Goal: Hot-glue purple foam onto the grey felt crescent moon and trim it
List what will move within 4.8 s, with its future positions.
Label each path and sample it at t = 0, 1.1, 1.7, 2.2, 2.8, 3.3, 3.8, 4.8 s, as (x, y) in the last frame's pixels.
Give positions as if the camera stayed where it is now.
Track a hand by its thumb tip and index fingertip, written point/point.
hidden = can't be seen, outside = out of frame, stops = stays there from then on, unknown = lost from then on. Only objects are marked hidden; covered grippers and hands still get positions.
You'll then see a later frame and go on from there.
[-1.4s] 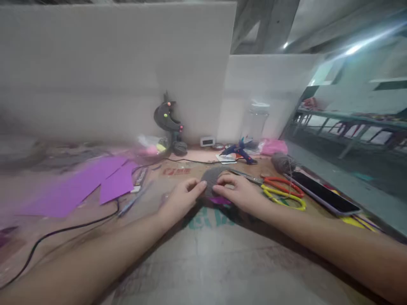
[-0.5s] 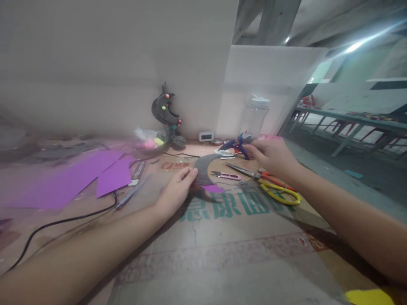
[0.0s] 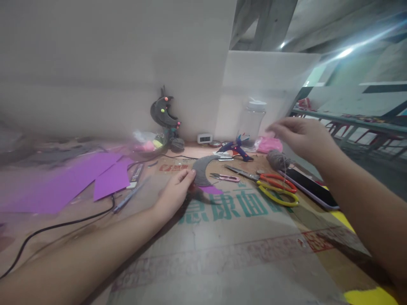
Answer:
grey yarn-wrapped crescent moon with purple tip: (200, 173) (203, 178) (204, 179) (204, 177) (201, 174) (199, 168) (199, 168) (206, 167)
left hand: (196, 171)/(195, 183) (200, 172)/(200, 184) (201, 172)/(198, 183) (202, 174)/(196, 186) (200, 171)/(193, 183) (197, 168)/(192, 181) (208, 179)/(205, 173) (204, 177)/(204, 182)
right hand: (273, 132)/(265, 127) (231, 165)/(225, 165) (212, 194)/(206, 182) (215, 188)/(216, 191) (226, 174)/(226, 176) (216, 185)/(219, 188) (217, 181)/(221, 187) (218, 182)/(219, 191)

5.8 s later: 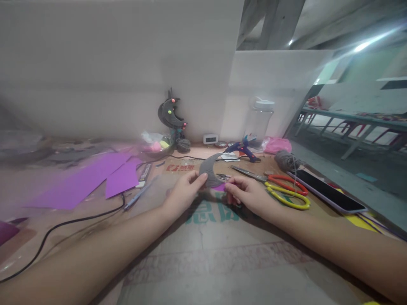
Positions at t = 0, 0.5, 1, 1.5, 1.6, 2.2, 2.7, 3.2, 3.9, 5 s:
left hand: (212, 173)/(208, 182) (210, 173)/(209, 181) (210, 175)/(208, 184) (211, 174)/(205, 184) (212, 175)/(207, 185) (215, 183)/(216, 186) (215, 180)/(215, 183) (216, 183)/(216, 186) (216, 184)/(216, 187) (217, 185)/(215, 190)
right hand: (224, 183)/(229, 192) (228, 181)/(220, 179) (223, 191)/(219, 186) (223, 190)/(222, 193) (223, 189)/(223, 194) (222, 188)/(226, 195) (229, 178)/(223, 174) (220, 194)/(219, 193) (224, 185)/(220, 187) (223, 194)/(222, 198)

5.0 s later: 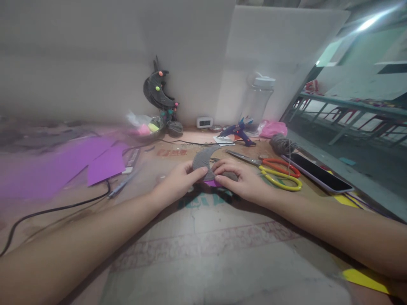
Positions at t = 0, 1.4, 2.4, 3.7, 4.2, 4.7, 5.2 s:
right hand: (216, 178)/(215, 182) (217, 169)/(215, 176) (216, 173)/(217, 181) (219, 166)/(214, 172) (228, 162)/(221, 158) (227, 163)/(221, 162) (225, 161)/(221, 165)

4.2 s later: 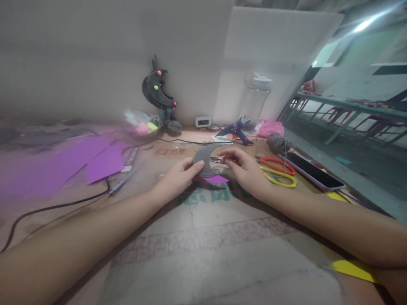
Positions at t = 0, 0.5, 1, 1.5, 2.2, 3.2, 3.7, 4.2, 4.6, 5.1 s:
grey yarn-wrapped crescent moon with purple tip: (202, 160) (202, 160) (202, 161) (202, 161) (202, 157) (198, 157) (198, 158) (197, 159) (191, 153) (192, 154)
blue hot glue gun: (233, 130) (233, 130) (233, 130) (233, 130) (233, 130) (233, 130) (233, 130) (233, 130) (233, 130) (236, 122)
right hand: (226, 160)/(219, 157) (225, 162)/(219, 161) (223, 159)/(219, 163) (217, 167)/(213, 170) (214, 173)/(219, 175) (211, 172)/(214, 182) (211, 170)/(214, 180) (235, 143)/(235, 146) (242, 132)/(242, 129) (233, 132)/(236, 132)

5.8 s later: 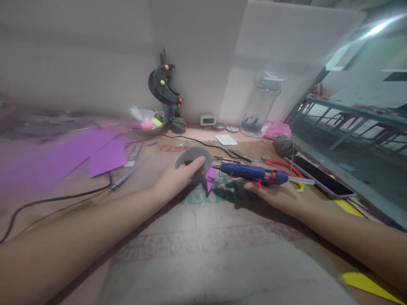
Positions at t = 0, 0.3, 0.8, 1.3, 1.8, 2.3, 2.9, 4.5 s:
blue hot glue gun: (252, 174) (245, 179) (243, 180) (243, 181) (245, 179) (247, 176) (249, 172) (242, 121)
right hand: (239, 183)/(242, 182) (235, 188)/(244, 186) (235, 189)/(244, 188) (235, 189)/(243, 189) (235, 187)/(244, 187) (236, 182)/(242, 180) (240, 178)/(245, 174) (239, 127)/(241, 125)

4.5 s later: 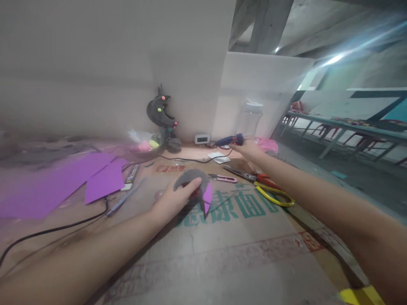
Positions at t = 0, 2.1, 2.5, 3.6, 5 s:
blue hot glue gun: (231, 140) (221, 148) stops
left hand: (201, 179)/(198, 189) (203, 182)/(202, 188) (208, 187)/(208, 191) (209, 187)/(201, 199) (210, 185)/(202, 198)
right hand: (229, 145)/(231, 143) (220, 191)/(221, 195) (219, 189)/(219, 192) (221, 189)/(219, 175) (223, 187)/(229, 195)

